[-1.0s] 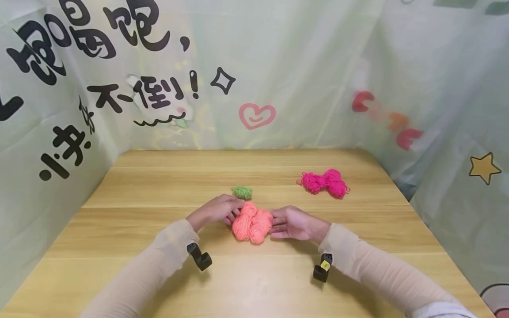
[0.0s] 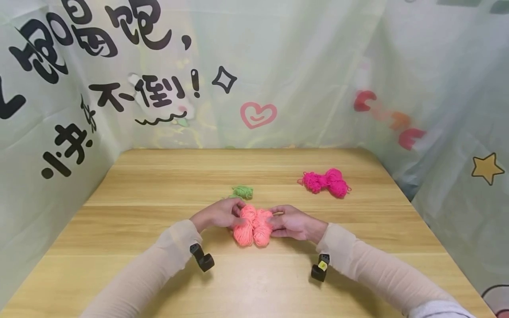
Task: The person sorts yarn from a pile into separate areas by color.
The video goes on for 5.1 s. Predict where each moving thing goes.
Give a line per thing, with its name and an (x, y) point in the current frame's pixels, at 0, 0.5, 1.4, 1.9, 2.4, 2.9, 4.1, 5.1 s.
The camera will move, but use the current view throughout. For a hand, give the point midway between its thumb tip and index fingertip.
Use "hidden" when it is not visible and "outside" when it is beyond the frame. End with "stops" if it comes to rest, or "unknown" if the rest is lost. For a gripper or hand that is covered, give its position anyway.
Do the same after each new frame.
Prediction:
coral yarn skein: (262, 228) (263, 229) (266, 227) (267, 222) (266, 216) (266, 210) (270, 196) (272, 188)
right hand: (271, 218) (270, 220) (271, 218) (273, 212) (272, 207) (272, 200) (276, 187) (279, 179)

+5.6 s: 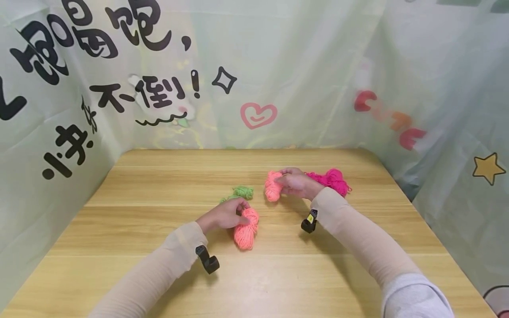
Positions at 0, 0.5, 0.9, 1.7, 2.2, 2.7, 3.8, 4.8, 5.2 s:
coral yarn skein: (247, 229) (247, 228) (249, 221) (255, 213) (257, 206) (262, 198) (262, 183) stops
left hand: (254, 217) (255, 216) (257, 210) (262, 201) (264, 195) (268, 187) (267, 173) (265, 169) (263, 171)

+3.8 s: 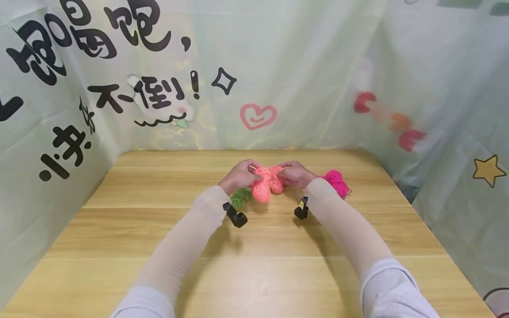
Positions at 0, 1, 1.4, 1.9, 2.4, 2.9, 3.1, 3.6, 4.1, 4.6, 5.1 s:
left hand: (266, 175) (265, 171) (263, 172) (263, 171) (263, 172) (262, 173) (262, 173) (256, 169) (249, 166) (239, 167) (239, 182)
right hand: (281, 171) (280, 171) (279, 172) (280, 172) (280, 172) (279, 171) (280, 171) (283, 165) (283, 160) (274, 160) (263, 167)

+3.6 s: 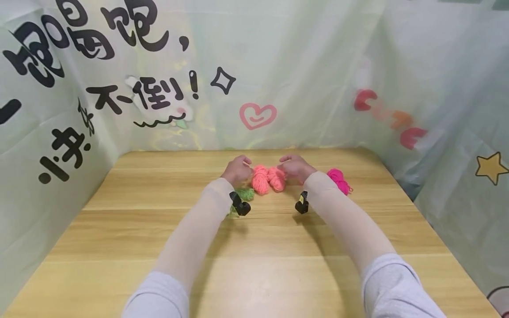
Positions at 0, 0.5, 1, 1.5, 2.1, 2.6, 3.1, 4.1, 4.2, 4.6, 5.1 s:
loose green yarn bundle: (233, 210) (233, 210) (233, 210) (233, 210) (231, 214) (230, 219) (227, 220) (223, 218) (224, 217) (224, 213) (225, 209)
small green yarn bundle: (246, 194) (246, 194) (246, 194) (246, 194) (246, 194) (244, 196) (244, 200) (247, 206) stops
left hand: (256, 168) (249, 166) (239, 167) (239, 182) (242, 207) (239, 213) (238, 214) (230, 211) (231, 209) (230, 202) (229, 199)
right hand: (284, 164) (283, 159) (274, 159) (263, 166) (250, 176) (246, 186) (245, 193) (251, 204) stops

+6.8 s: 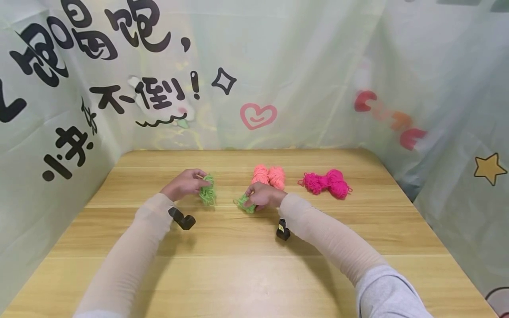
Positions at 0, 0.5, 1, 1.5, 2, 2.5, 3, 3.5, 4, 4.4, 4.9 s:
loose green yarn bundle: (208, 192) (203, 190) (197, 188) (189, 187) (182, 188) (178, 190) stops
small green yarn bundle: (246, 204) (246, 204) (246, 204) (246, 204) (246, 204) (245, 204) (246, 203) (243, 200) (238, 192) (231, 189) (224, 188)
left hand: (213, 182) (209, 180) (202, 177) (194, 177) (186, 178) (181, 181) (176, 176) (172, 174) (170, 173) (168, 173) (161, 176)
right hand: (248, 202) (249, 202) (249, 202) (249, 202) (249, 202) (249, 202) (248, 202) (244, 198) (239, 190) (232, 187) (226, 185)

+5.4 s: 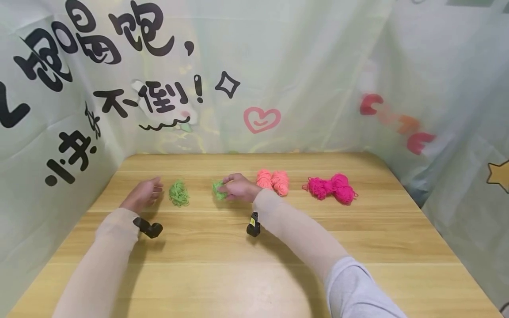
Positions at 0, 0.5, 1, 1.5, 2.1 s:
small green yarn bundle: (220, 191) (211, 190) (201, 192) (193, 190) (190, 190)
right hand: (222, 187) (214, 188) (205, 188) (201, 187) (200, 188)

